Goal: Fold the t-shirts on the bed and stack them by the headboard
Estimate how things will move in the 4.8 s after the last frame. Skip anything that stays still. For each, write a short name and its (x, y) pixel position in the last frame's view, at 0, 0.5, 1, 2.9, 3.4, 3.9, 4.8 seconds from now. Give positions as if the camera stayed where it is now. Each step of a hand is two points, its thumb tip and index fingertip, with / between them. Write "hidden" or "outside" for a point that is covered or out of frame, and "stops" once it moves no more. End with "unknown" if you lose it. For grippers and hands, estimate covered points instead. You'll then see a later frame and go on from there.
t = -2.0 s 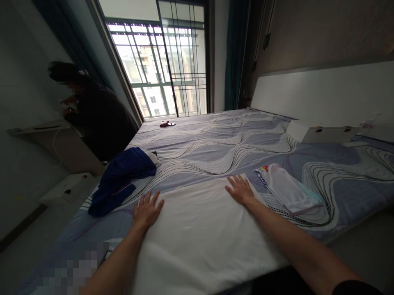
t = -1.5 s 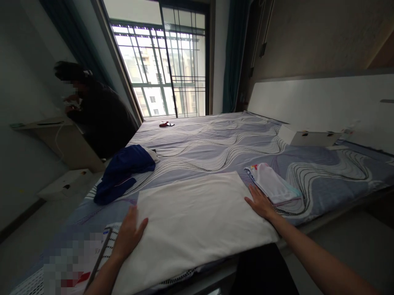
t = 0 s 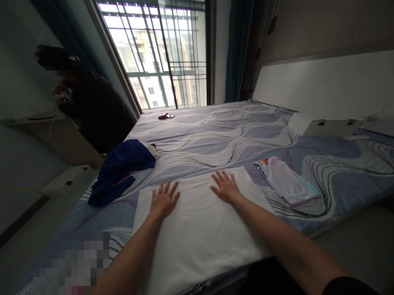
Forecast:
white t-shirt: (200, 225) (200, 225) (200, 225) (200, 230) (201, 230) (199, 219) (195, 197)
left hand: (179, 193)/(177, 182) (178, 192)/(178, 181) (174, 221)/(172, 204) unknown
right hand: (211, 187)/(213, 175) (196, 191)/(197, 178) (216, 200)/(219, 189) (291, 245)/(278, 238) (292, 245)/(280, 237) (279, 209)/(273, 210) (241, 167)/(243, 171)

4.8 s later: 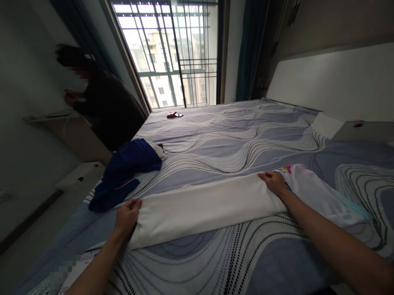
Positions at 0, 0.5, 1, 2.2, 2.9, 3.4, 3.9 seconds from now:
white t-shirt: (204, 208) (206, 208) (207, 205) (209, 250) (215, 260) stops
right hand: (259, 174)/(260, 178) (259, 173)/(260, 177) (262, 174)/(263, 178) (297, 240)/(293, 228) (255, 219)/(257, 200) (258, 242)/(255, 205) outside/(206, 236)

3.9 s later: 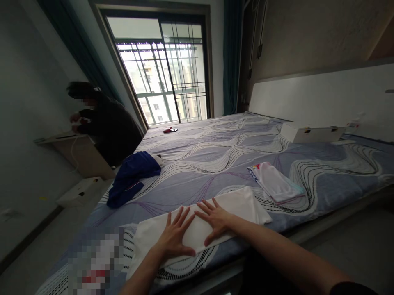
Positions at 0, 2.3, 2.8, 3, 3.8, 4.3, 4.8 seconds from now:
white t-shirt: (200, 227) (208, 220) (228, 215) (227, 214) (196, 232) (200, 229) (202, 228)
left hand: (193, 256)/(194, 214) (131, 243)/(135, 228) (148, 239)/(149, 229) (185, 217)/(183, 219) (165, 226)/(163, 222) (165, 227)/(164, 220) (168, 228)/(166, 220)
right hand: (206, 244)/(194, 211) (186, 207)/(180, 208) (257, 203)/(255, 203) (243, 201)/(248, 202) (210, 214)/(213, 215) (222, 206)/(223, 209) (224, 208)/(229, 213)

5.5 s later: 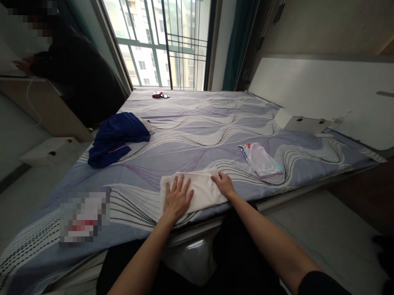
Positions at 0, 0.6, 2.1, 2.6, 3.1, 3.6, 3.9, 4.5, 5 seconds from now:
white t-shirt: (194, 192) (192, 190) (192, 190) (190, 189) (215, 176) (262, 148) (258, 155) (259, 158) (260, 160)
left hand: (192, 190)/(190, 178) (182, 185)/(180, 174) (170, 181)/(163, 173) (167, 188)/(162, 188) unknown
right hand: (213, 175)/(216, 180) (186, 187)/(188, 174) (219, 171)/(216, 165) (208, 181)/(213, 180) (235, 182)/(234, 176) (272, 157)/(272, 160) (267, 162)/(268, 164) (267, 163)/(269, 165) (261, 154)/(268, 147)

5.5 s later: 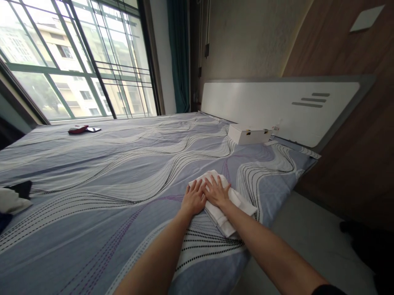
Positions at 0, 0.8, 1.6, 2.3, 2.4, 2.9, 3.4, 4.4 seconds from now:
white t-shirt: (12, 201) (12, 201) (12, 201) (12, 201) (12, 201) (50, 222) (51, 268) (135, 279)
left hand: (206, 195)/(206, 183) outside outside (42, 209)/(27, 204) (40, 207)/(27, 204) (53, 251)/(68, 243) outside outside
right hand: (203, 186)/(206, 179) (209, 217)/(210, 201) outside outside/(65, 270) outside/(66, 269) outside/(82, 255) (87, 290)/(79, 291) (144, 290)/(155, 248)

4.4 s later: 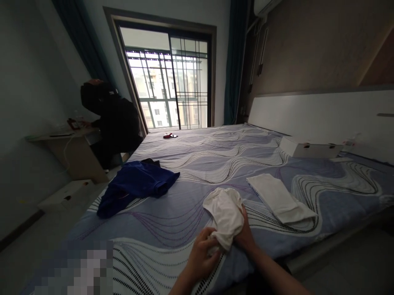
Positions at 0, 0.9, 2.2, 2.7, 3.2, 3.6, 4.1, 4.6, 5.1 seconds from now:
white t-shirt: (224, 215) (208, 230) (246, 237) (231, 244) (213, 275) (208, 259) (210, 251) (211, 250) (212, 254)
left hand: (218, 251)/(224, 245) (186, 246)/(186, 246) (212, 224)/(212, 213) (200, 236)/(199, 221) (181, 260)/(177, 242) (172, 216)/(173, 223) (168, 207)/(165, 214) (163, 212)/(162, 216) (203, 239)/(206, 220)
right hand: (229, 221)/(233, 205) (243, 229)/(242, 222) (217, 247)/(212, 247) (245, 226)/(239, 221) (228, 212)/(227, 219) (235, 207)/(232, 211) (232, 197)/(231, 201) (229, 200)/(230, 203) (230, 195)/(229, 199)

